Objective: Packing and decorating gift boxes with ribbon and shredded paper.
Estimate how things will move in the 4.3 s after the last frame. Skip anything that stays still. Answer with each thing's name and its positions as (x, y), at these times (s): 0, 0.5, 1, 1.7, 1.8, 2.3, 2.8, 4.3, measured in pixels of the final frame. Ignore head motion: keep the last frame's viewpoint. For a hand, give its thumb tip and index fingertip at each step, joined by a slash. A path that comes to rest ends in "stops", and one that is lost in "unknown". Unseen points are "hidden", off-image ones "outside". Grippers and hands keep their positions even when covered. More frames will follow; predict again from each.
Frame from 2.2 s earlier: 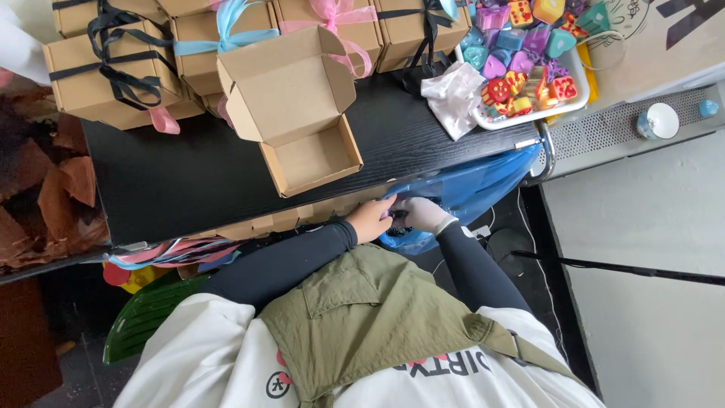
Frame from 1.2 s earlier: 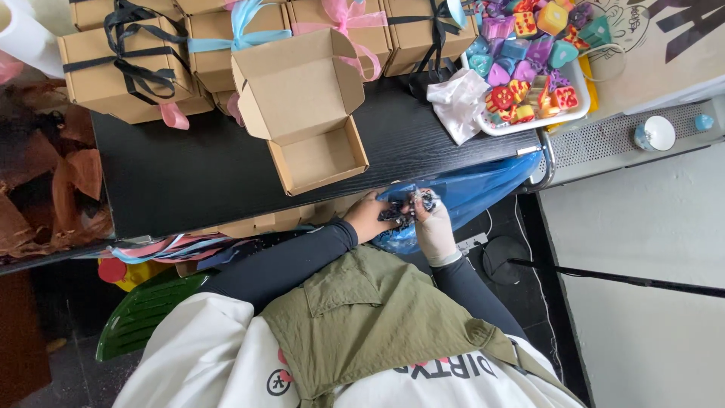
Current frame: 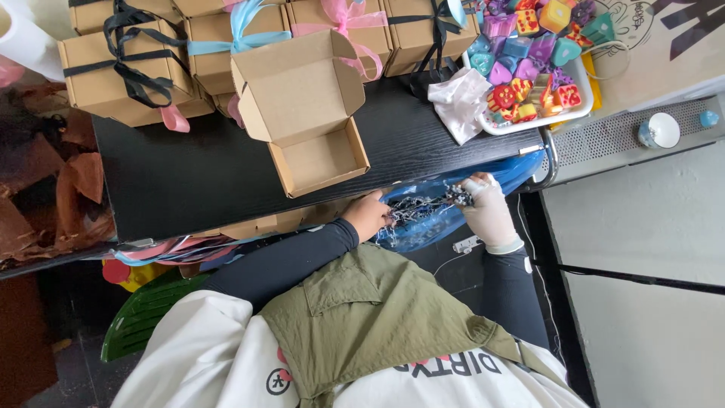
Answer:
blue and white shredded paper: (424, 205) (416, 207) (417, 209) (416, 217) (410, 220) (417, 232) (375, 221) (306, 179)
left hand: (394, 222)/(385, 218) (406, 231)/(405, 190) (395, 217)/(395, 214) (392, 217)/(399, 189) (386, 213)/(397, 186) (384, 217)/(395, 211) (355, 175)/(397, 188) (292, 197)/(280, 189)
right hand: (452, 206)/(455, 190) (425, 200)/(424, 196) (422, 209)/(428, 191) (430, 214)/(430, 219) (405, 218)/(394, 218) (413, 253)/(403, 239) (366, 206)/(368, 200) (353, 202)/(359, 185)

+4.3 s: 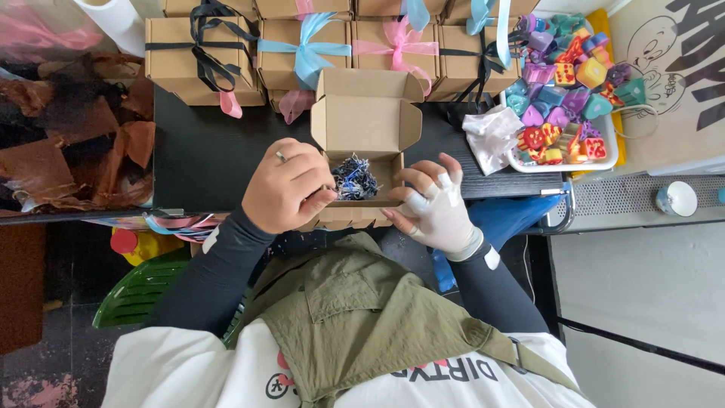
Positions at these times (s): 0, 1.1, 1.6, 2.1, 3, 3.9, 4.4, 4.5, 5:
blue and white shredded paper: (355, 178) (355, 172) (368, 174) (362, 168) (369, 171) (381, 168) stops
white wiping cloth: (492, 137) (492, 137) (492, 137) (492, 137) (492, 137) (475, 141) (514, 135) (511, 138) (497, 156)
left hand: (339, 193)/(329, 183) (349, 203)/(328, 184) (367, 211)/(350, 190) (364, 221)/(343, 192) (364, 217)/(350, 184) (352, 198)/(363, 174) (361, 214)/(353, 167) stops
right hand: (388, 208)/(397, 193) (359, 226)/(368, 184) (365, 216)/(371, 178) (368, 224)/(381, 195) (373, 214)/(390, 183) (464, 157)/(486, 129) (521, 141)/(511, 128) (531, 123)/(532, 107) (513, 125)/(531, 98)

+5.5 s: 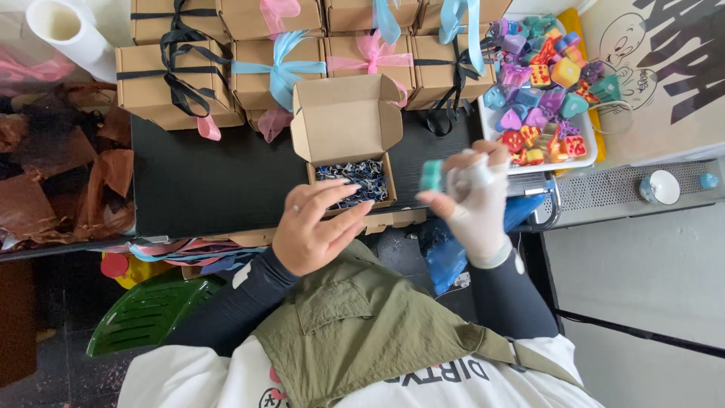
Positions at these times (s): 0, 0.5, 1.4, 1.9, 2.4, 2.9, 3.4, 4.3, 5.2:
white wiping cloth: (459, 181) (406, 227) (377, 232) (402, 208) (384, 248) (403, 217) (374, 223) (383, 241) hidden
teal heart-shaped soap: (432, 177) (363, 231) (358, 229) (374, 239) (368, 252) (383, 239) (353, 230) (363, 235) (290, 187)
left hand: (358, 222)/(368, 204) (365, 253)/(369, 213) (364, 242)/(364, 191) (377, 257)/(383, 215) (373, 270)/(359, 218) (382, 250)/(388, 205) (361, 238)/(357, 201) (371, 253)/(374, 209) (301, 201)/(290, 173)
right hand: (416, 197)/(449, 167) (391, 274)/(395, 211) (369, 248)/(381, 187) (413, 207)/(414, 170) (393, 249)/(364, 243) (417, 206)/(385, 211) (375, 218)/(353, 204) (381, 229)/(367, 242) (496, 104)/(497, 95)

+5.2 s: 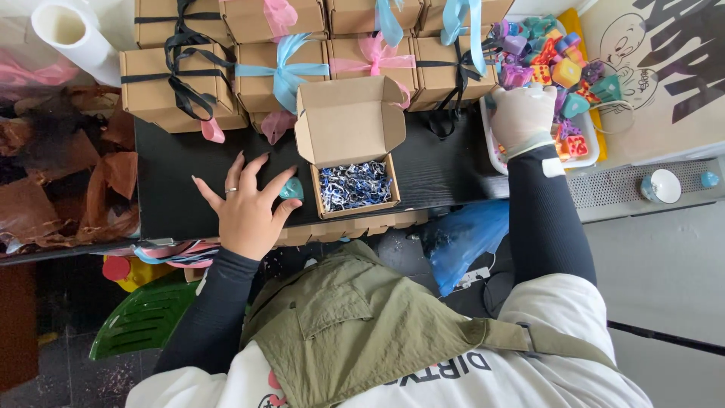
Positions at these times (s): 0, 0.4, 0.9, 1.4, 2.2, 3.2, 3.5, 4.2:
white wiping cloth: hidden hidden (454, 212) (400, 248) (356, 203) (389, 229) (394, 229) (396, 240)
light blue heart-shaped soap: (496, 103) (497, 103) (440, 181) (370, 215) (364, 240) (350, 217) (379, 232) (380, 226)
left hand: (302, 203)/(291, 175) (301, 201)/(288, 172) (322, 201)/(313, 173) (371, 234)/(374, 206) (358, 249)/(355, 192) (354, 239)/(349, 204) (386, 256)/(376, 221) (376, 247)/(385, 215)
right hand: (495, 108)/(496, 98) (501, 111)/(510, 100) (452, 181)/(448, 181) (384, 218)/(382, 217) (374, 265)/(372, 239) (401, 240)/(396, 205) (409, 240)/(379, 201) (397, 236)/(371, 225)

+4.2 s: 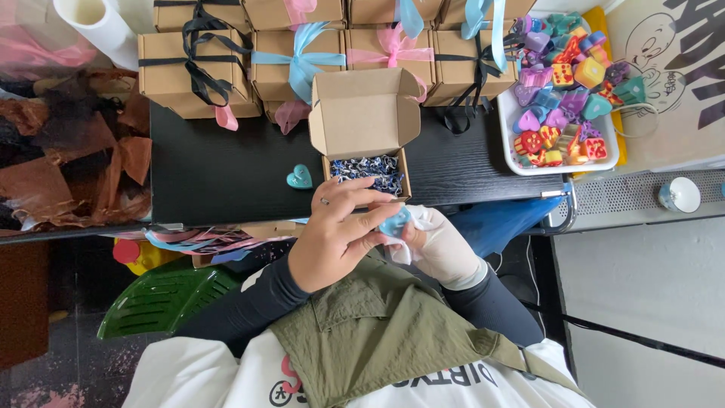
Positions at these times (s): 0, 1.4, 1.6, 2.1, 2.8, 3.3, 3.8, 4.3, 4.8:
white wiping cloth: (408, 236) hidden hidden hidden hidden (504, 150) (406, 211) (405, 218) (404, 228)
light blue heart-shaped soap: (394, 221) (273, 173) stops
purple butterfly-shaped soap: (534, 77) hidden hidden hidden (537, 68) (443, 165) (372, 205) (385, 217) (383, 220)
left hand: (387, 242)/(399, 209) (280, 190)/(260, 172) (283, 190)/(264, 170) (286, 187)/(256, 155) (279, 185)/(247, 149) (379, 233)/(380, 173) (371, 234)/(375, 190) (376, 236)/(382, 192) (386, 247)/(379, 182)
right hand: (408, 232)/(382, 219) (530, 88)/(558, 66) (511, 95)/(535, 63) (542, 90)/(540, 76) (550, 77)/(562, 50) (475, 168)/(472, 160) (368, 219)/(365, 232) (400, 236)/(377, 178) (375, 245)/(383, 198)

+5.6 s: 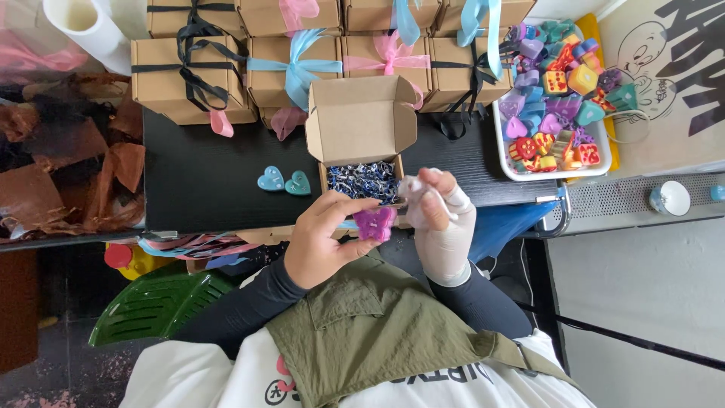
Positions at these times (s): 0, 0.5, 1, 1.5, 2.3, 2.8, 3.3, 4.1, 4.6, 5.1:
white wiping cloth: (412, 199) (367, 202) (410, 202) (366, 227) (387, 221) (383, 217) (371, 215) (389, 218) (375, 225) (368, 242)
purple butterfly-shaped soap: (374, 223) (343, 202) (357, 213) (348, 218) (367, 218) (371, 214) (362, 212) (383, 236) (384, 230) (343, 207)
left hand: (378, 245)/(375, 202) (356, 214)/(337, 188) (368, 244)/(350, 203) (363, 230)/(352, 191) (374, 248)/(369, 202) (377, 251)/(378, 208) (376, 242)/(368, 203) (373, 243)/(382, 213) (359, 258)/(378, 209) (353, 224)/(349, 197)
right hand: (427, 198)/(425, 182) (378, 234)/(367, 214) (424, 200)/(438, 155) (363, 242)/(363, 223) (387, 246)/(395, 239) (375, 236)/(378, 241) (370, 233)/(369, 218) (405, 248)/(366, 197) (382, 246)/(375, 224) (364, 256)/(378, 223)

